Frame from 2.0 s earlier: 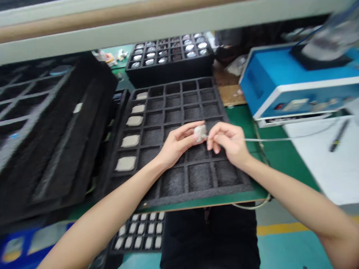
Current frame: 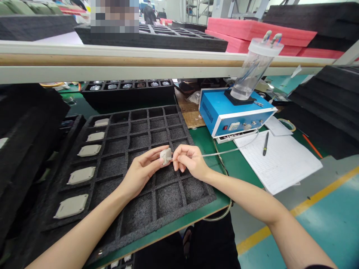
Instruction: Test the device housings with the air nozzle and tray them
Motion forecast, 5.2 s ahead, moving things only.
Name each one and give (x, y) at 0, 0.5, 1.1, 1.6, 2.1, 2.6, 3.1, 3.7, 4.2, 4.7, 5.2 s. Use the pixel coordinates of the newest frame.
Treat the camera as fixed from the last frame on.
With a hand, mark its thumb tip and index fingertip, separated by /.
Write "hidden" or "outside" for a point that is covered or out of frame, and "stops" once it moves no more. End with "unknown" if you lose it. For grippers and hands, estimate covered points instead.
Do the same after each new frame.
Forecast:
air nozzle with clear tube: (172, 159) (172, 159) (172, 159) (172, 159) (172, 159) (172, 159) (172, 159) (172, 159) (172, 159) (171, 160) (178, 152)
beige device housing: (166, 156) (165, 156) (166, 156) (166, 157) (166, 156) (166, 156) (166, 157) (166, 157) (166, 157) (165, 157) (152, 157)
left hand: (166, 159)/(168, 147) (166, 159)/(168, 147) (166, 158)/(169, 147) (166, 159)/(169, 147) (166, 159)/(169, 147) (166, 159)/(169, 148) (166, 158)/(169, 147) (166, 159)/(169, 147) (166, 159)/(169, 148) (166, 159)/(169, 148) (151, 156)/(159, 147)

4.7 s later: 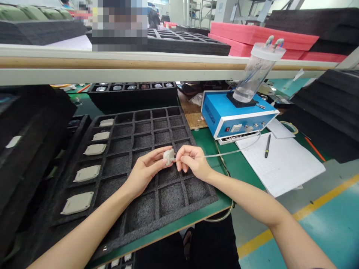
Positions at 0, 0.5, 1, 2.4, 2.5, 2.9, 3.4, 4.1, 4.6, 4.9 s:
air nozzle with clear tube: (175, 159) (182, 152) (180, 154) (178, 157) (178, 158) (178, 159) (175, 158) (175, 159) (176, 158) (175, 155)
beige device housing: (169, 157) (155, 157) (59, 248) (42, 263) stops
beige device housing: hidden hidden hidden hidden hidden hidden outside hidden (148, 153) (164, 151)
left hand: (169, 159)/(172, 148) (155, 155)/(163, 146) (43, 254)/(84, 220) unknown
right hand: (181, 159)/(179, 162) (188, 151)/(187, 153) (187, 155)/(185, 157) (184, 156)/(184, 160) (183, 156)/(183, 160) (183, 158)/(183, 160) (180, 156)/(180, 161) (181, 159)/(180, 162) (183, 157)/(182, 160) (183, 156)/(181, 159)

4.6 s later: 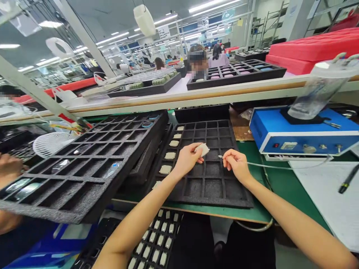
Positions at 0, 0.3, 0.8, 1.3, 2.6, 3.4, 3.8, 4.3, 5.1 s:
beige device housing: (203, 149) (212, 152) (211, 154) (214, 151) (217, 153) stops
left hand: (203, 148)/(204, 144) (213, 153)/(215, 151) (211, 158)/(214, 153) (216, 156)/(215, 148) (217, 161)/(221, 151) stops

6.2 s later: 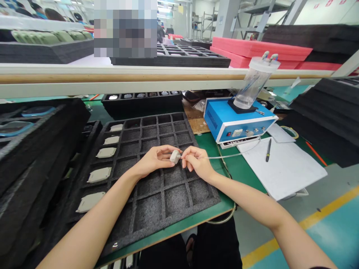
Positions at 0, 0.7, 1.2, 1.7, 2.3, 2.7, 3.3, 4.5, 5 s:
beige device housing: (175, 157) (175, 157) (175, 157) (175, 157) (175, 157) (133, 126) stops
left hand: (176, 166)/(179, 153) (177, 166)/(180, 152) (176, 166)/(179, 152) (176, 166)/(179, 153) (176, 165)/(179, 152) (136, 124)/(139, 123) (141, 122)/(138, 120) outside outside/(25, 99)

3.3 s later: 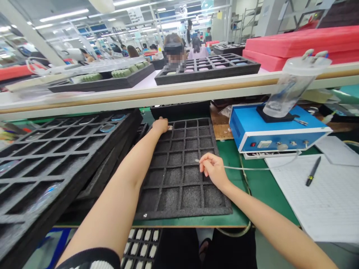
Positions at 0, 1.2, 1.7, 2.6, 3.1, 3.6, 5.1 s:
beige device housing: hidden (88, 119) (103, 111) (191, 152) (190, 163) (195, 162) (195, 158)
left hand: (174, 125)/(172, 123) (91, 119)/(90, 119) (102, 116)/(114, 115) (190, 156)/(193, 145) (193, 167)/(196, 161) (198, 167)/(199, 156) (196, 166)/(199, 152)

